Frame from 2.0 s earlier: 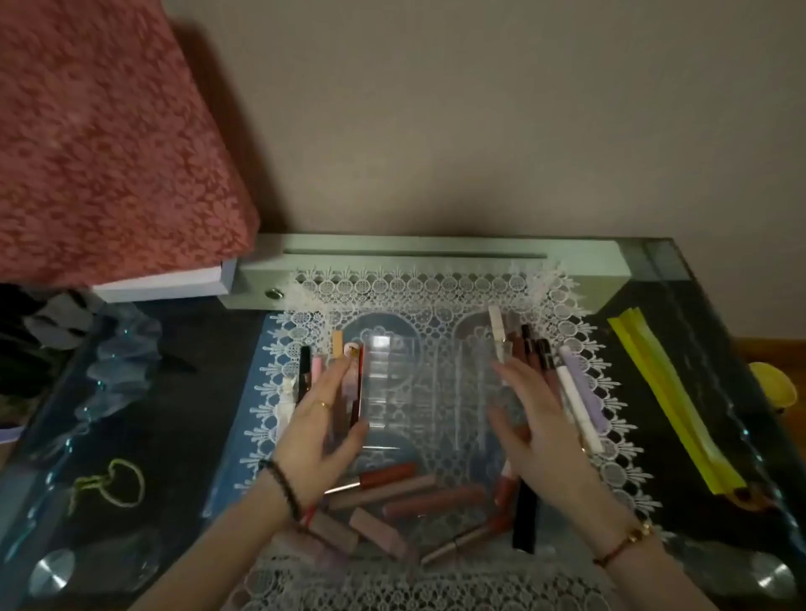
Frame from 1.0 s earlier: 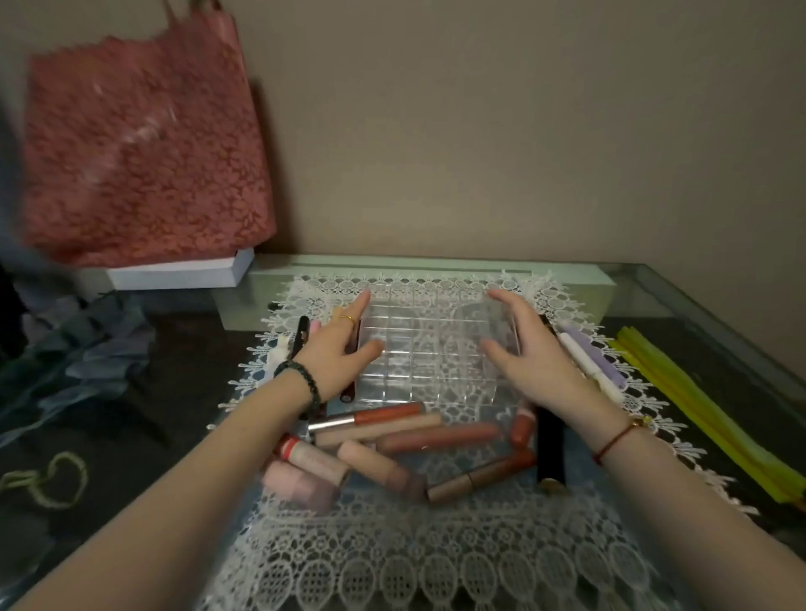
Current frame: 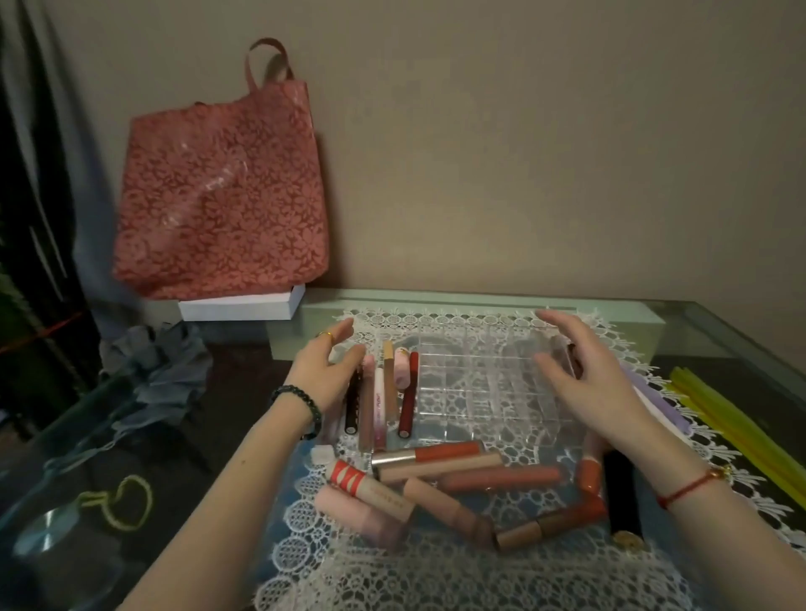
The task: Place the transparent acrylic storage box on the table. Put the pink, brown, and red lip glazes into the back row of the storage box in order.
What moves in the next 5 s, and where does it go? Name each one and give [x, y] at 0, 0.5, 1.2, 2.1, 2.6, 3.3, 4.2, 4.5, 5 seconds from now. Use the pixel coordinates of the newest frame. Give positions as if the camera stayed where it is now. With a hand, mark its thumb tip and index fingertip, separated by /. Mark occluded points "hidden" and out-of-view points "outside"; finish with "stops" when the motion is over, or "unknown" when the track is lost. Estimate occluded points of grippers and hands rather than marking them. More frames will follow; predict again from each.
pink-capped lip glaze with charm: [366, 403] [366, 403] [371, 403] [414, 310] [435, 268] [434, 305] [433, 310] stops
left hand: [363, 343]/[354, 315] [348, 376]/[342, 348] [371, 419]/[345, 350] [408, 344]/[417, 321] [436, 296]/[437, 283] [437, 324]/[438, 309] stops
right hand: [530, 349]/[527, 305] [367, 323]/[361, 308] [351, 351]/[369, 352] [420, 262]/[415, 245] [438, 240]/[432, 198] [432, 282]/[431, 251] [429, 297]/[428, 252] [429, 299]/[428, 255] [430, 300]/[429, 260]

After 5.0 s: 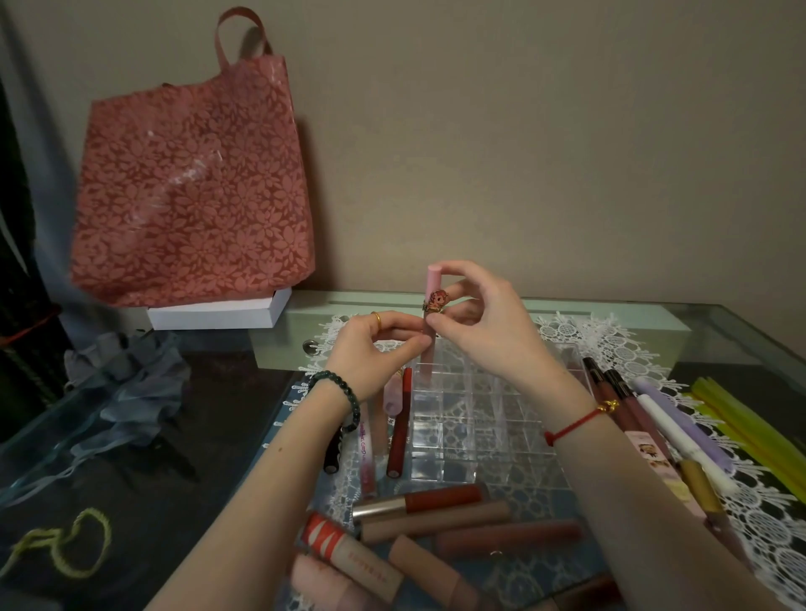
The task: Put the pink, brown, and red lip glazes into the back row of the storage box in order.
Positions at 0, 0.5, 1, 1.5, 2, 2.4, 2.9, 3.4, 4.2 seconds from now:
brown lip glaze with tan cap: [379, 423] [379, 423] [379, 423] [379, 423] [379, 423] [376, 409] [370, 383] [359, 311] [495, 312]
left hand: [429, 340]/[434, 327] [430, 341]/[435, 328] [432, 345]/[435, 326] [376, 318]/[379, 299] [385, 351]/[380, 361] [390, 355]/[384, 354] [373, 323]/[377, 317] [354, 234]/[355, 211] [468, 272]/[461, 246]
right hand: [425, 313]/[422, 267] [423, 315]/[423, 270] [424, 321]/[420, 272] [444, 290]/[459, 231] [468, 293]/[466, 273] [479, 298]/[474, 277] [489, 285]/[484, 260] [477, 256]/[468, 221] [485, 254]/[479, 225]

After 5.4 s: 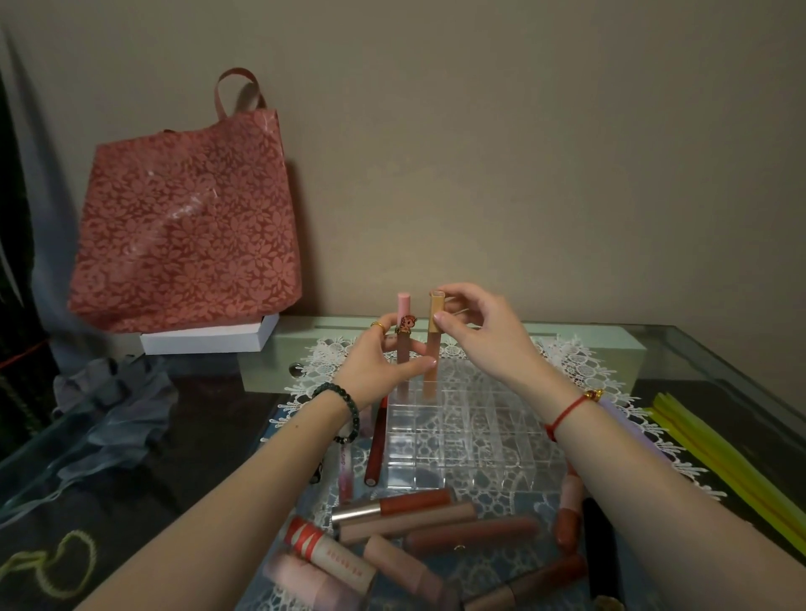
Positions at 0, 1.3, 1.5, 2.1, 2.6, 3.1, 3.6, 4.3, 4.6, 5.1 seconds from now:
slim dark red lip glaze: [378, 441] [378, 441] [378, 441] [378, 441] [382, 419] [371, 420] [319, 320] [483, 336] [471, 317] [460, 345]
left hand: [437, 360]/[419, 319] [427, 363]/[409, 316] [404, 366]/[389, 316] [373, 428]/[385, 420] [382, 444]/[382, 444] [368, 427]/[368, 416] [319, 368]/[319, 340] [462, 391]/[465, 355] [470, 384]/[460, 330] [474, 403]/[456, 342]
right hand: [432, 310]/[427, 290] [430, 323]/[428, 294] [435, 323]/[434, 293] [474, 372]/[475, 338] [484, 395]/[481, 364] [486, 392]/[483, 365] [470, 381]/[468, 356] [477, 327]/[472, 309] [469, 306]/[462, 288] [456, 333]/[450, 313]

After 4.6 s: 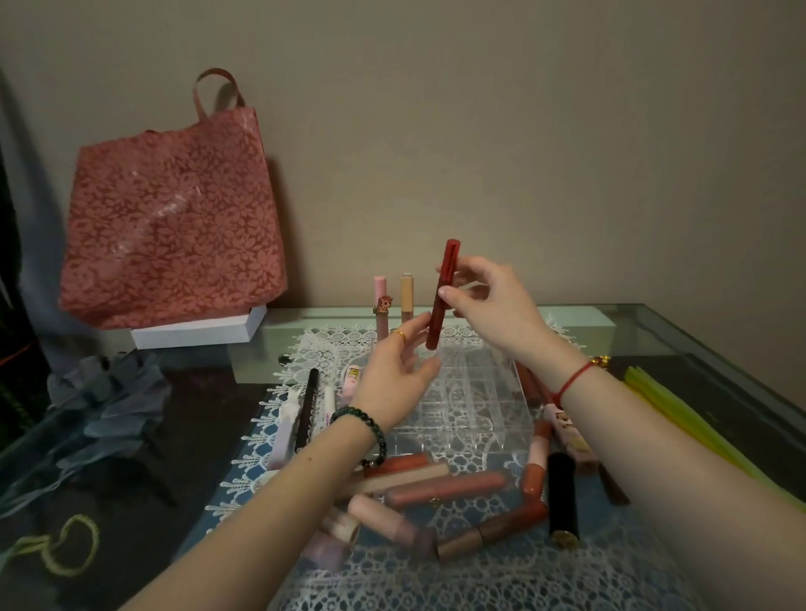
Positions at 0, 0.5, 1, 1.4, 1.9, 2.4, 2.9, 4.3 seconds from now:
slim dark red lip glaze: [442, 295] [434, 323] stops
black Colorkey lip glaze: [307, 408] [307, 408] [307, 408] [307, 408] [307, 408] [307, 408] [306, 412] [463, 334]
left hand: [443, 356]/[432, 307] [447, 374]/[430, 320] [443, 377]/[425, 323] [442, 378]/[424, 324] [386, 355]/[396, 324] [309, 358]/[305, 352] [327, 375]/[300, 392] [465, 300]/[465, 294]
right hand: [439, 285]/[432, 268] [430, 312]/[424, 294] [427, 316]/[422, 293] [427, 320]/[422, 294] [446, 312]/[460, 267] [463, 363]/[473, 321] [479, 380]/[481, 339] [449, 347]/[457, 327]

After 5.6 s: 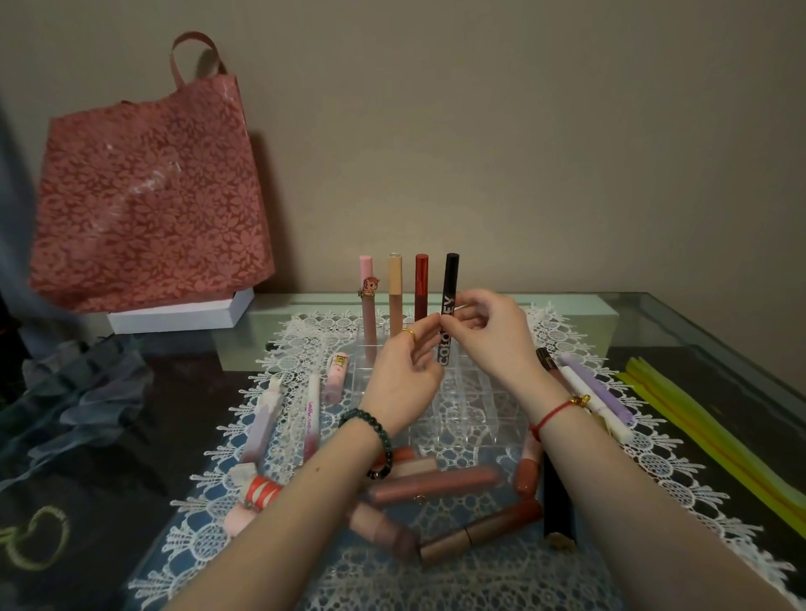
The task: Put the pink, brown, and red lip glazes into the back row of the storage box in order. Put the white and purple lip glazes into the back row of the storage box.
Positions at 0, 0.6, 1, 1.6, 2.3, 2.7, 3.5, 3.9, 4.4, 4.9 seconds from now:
white-capped slim lip glaze: [314, 415] [314, 415] [314, 415] [314, 415] [314, 415] [303, 399] [373, 335] [441, 328] [484, 300] [480, 304]
left hand: [435, 366]/[441, 310] [432, 365]/[434, 310] [430, 361]/[432, 310] [321, 332]/[336, 290] [296, 377]/[307, 355] [295, 362]/[307, 345] [399, 318]/[385, 270] [458, 317]/[449, 288] [488, 291]/[483, 263] [464, 349]/[473, 295]
right hand: [439, 313]/[445, 297] [436, 314]/[443, 295] [440, 305]/[453, 276] [401, 312]/[411, 280] [288, 421]/[319, 397] [295, 418]/[322, 382] [365, 361]/[381, 355] [438, 331]/[448, 300] [478, 299]/[482, 279] [472, 300]/[479, 281]

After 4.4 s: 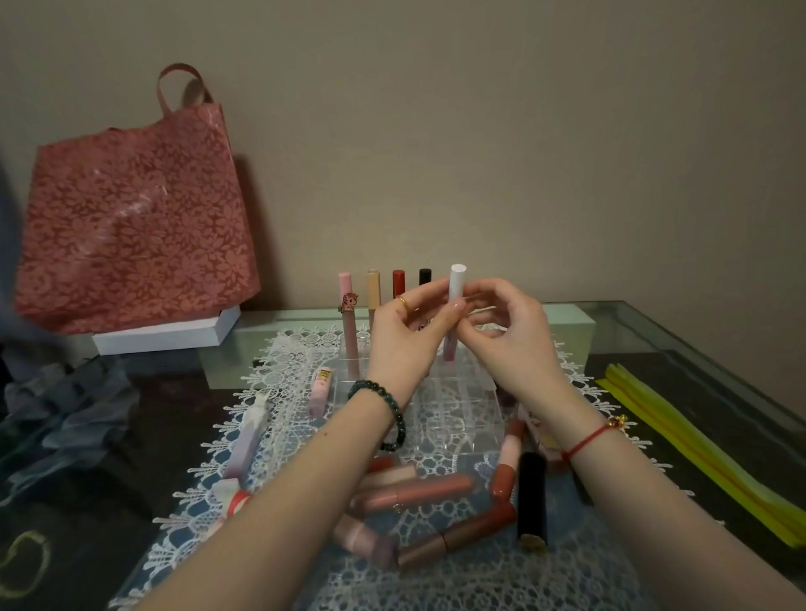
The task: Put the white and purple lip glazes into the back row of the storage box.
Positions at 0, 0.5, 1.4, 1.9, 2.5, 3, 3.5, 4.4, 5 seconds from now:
white-capped slim lip glaze: [453, 312] [453, 316] [448, 326] [447, 326] [436, 319] [436, 319] [436, 319] [436, 319] hidden
purple lip glaze with white angel cap: [247, 437] [247, 437] [247, 437] [247, 437] [247, 437] [247, 437] [247, 437] [241, 412] [335, 329]
left hand: [459, 304]/[455, 278] [441, 360]/[449, 307] [433, 373]/[444, 318] [435, 370]/[444, 318] [416, 373]/[429, 317] [272, 374]/[279, 333] [251, 436]/[232, 396] [256, 433]/[243, 385] [347, 385]/[343, 351]
right hand: [451, 312]/[454, 293] [447, 313]/[454, 295] [445, 325]/[448, 303] [444, 328]/[447, 301] [465, 329]/[466, 299] [398, 360]/[390, 322] [240, 400]/[234, 368] [226, 385]/[244, 334] [341, 307]/[351, 258]

